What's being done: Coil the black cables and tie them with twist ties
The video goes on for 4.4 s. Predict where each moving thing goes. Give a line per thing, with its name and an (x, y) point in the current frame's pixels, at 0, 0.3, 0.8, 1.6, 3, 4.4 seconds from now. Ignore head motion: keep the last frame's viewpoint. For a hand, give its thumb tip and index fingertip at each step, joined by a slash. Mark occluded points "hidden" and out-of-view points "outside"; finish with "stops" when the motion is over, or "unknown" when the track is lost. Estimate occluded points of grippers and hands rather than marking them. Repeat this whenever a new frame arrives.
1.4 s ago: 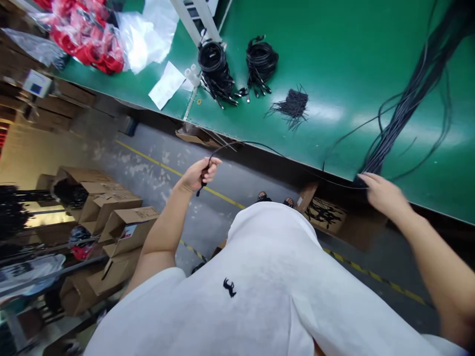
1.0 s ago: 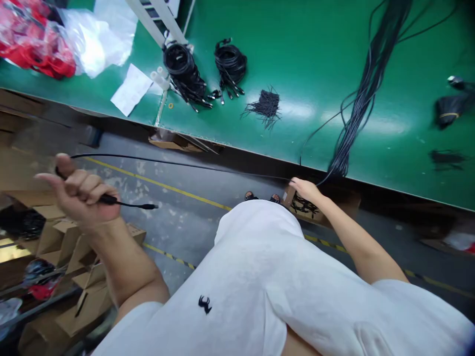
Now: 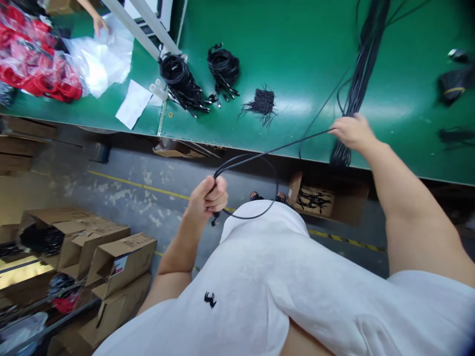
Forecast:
black cable: (249, 178) (204, 166) (207, 163) (215, 178) (226, 184) (199, 177)
left hand: (215, 180)/(224, 196) (163, 165)/(176, 178) (192, 161)/(201, 166) (169, 164)/(182, 170) (207, 169)/(214, 170) (194, 169)/(201, 164)
right hand: (328, 128)/(331, 134) (339, 177)/(344, 184) (304, 198)/(306, 201) (335, 150)/(337, 151) (346, 155)/(344, 161) unknown

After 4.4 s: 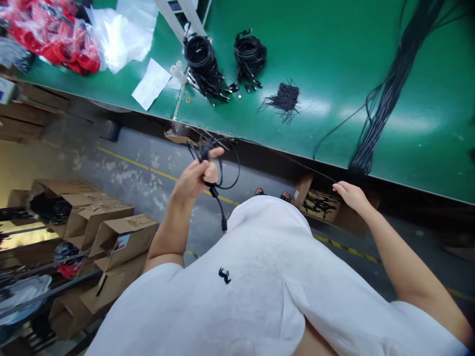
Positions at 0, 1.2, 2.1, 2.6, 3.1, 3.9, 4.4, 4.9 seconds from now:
black cable: (217, 166) (282, 172) outside outside outside hidden hidden hidden
black cable: (338, 127) (338, 127) (338, 127) (344, 121) (363, 105) (390, 71) (378, 134) (261, 184)
left hand: (212, 158)/(220, 153) (289, 195)/(286, 197) (288, 179)/(280, 177) (292, 187)/(289, 196) (297, 182)/(290, 194) (344, 169)/(333, 171) (269, 173)/(267, 179) (247, 194)/(252, 198)

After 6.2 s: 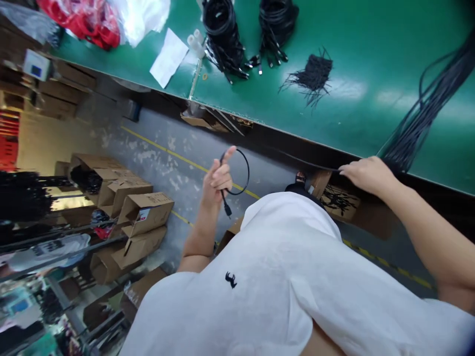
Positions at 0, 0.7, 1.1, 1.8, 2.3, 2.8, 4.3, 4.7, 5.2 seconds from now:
black cable: (239, 170) (277, 182) (255, 167) (248, 187) (293, 176) (267, 172) (257, 158) (298, 181) (260, 152)
left hand: (219, 157)/(230, 154) (264, 161)/(270, 172) (241, 150)/(251, 145) (229, 171)/(241, 173) (294, 177)/(301, 187) (247, 149)/(256, 165) (280, 151)/(279, 162) (281, 161)/(283, 179) (284, 149)/(283, 158)
right hand: (339, 167)/(338, 170) (326, 151)/(320, 154) (385, 153)/(388, 153) (384, 149)/(383, 148) (316, 164)/(311, 171) (360, 133)/(353, 138) (321, 196)/(322, 197) (338, 149)/(335, 157) (337, 181)/(335, 187)

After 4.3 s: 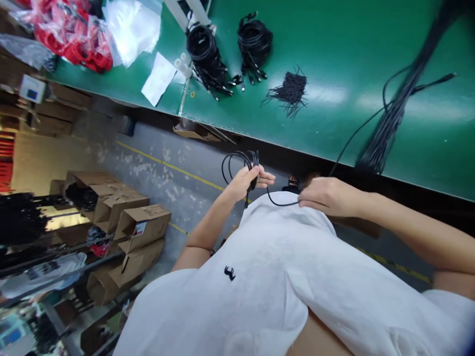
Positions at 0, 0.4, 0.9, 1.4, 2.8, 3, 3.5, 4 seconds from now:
black cable: (241, 170) (280, 190) (245, 165) (294, 177) (239, 170) (256, 168) (279, 184) (285, 176)
left hand: (262, 163)/(263, 173) (262, 173)/(264, 189) (265, 161)/(266, 169) (298, 163)/(299, 173) (242, 156)/(248, 155) (279, 175)/(279, 179) (293, 194)/(286, 204) (274, 162)/(272, 173)
right hand: (301, 203)/(304, 204) (314, 159)/(314, 166) (316, 188)/(316, 193) (331, 156)/(332, 163) (323, 185)/(327, 183) (298, 191)/(302, 189) (288, 188)/(279, 168) (285, 169)/(288, 168)

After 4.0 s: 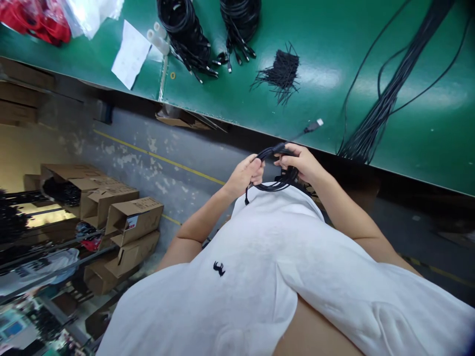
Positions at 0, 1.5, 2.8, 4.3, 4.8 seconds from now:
black cable: (275, 168) (259, 152) (282, 150) (285, 111) (282, 130)
left hand: (262, 154)/(261, 165) (247, 150)/(250, 167) (278, 136)/(279, 126) (277, 128)/(277, 119) (280, 132)/(285, 119)
right hand: (275, 161)/(277, 159) (294, 91)/(293, 95) (278, 142)/(274, 143) (281, 131)/(280, 127) (284, 132)/(283, 131)

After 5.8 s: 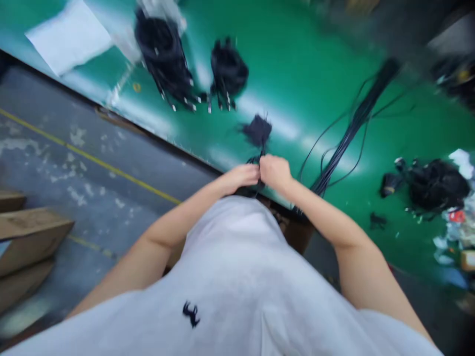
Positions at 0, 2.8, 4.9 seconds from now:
black cable: (254, 173) (232, 49) (232, 49)
black cable: (319, 140) hidden (353, 225)
left hand: (260, 163)/(265, 165) (218, 151)/(221, 152) (271, 218)/(265, 221)

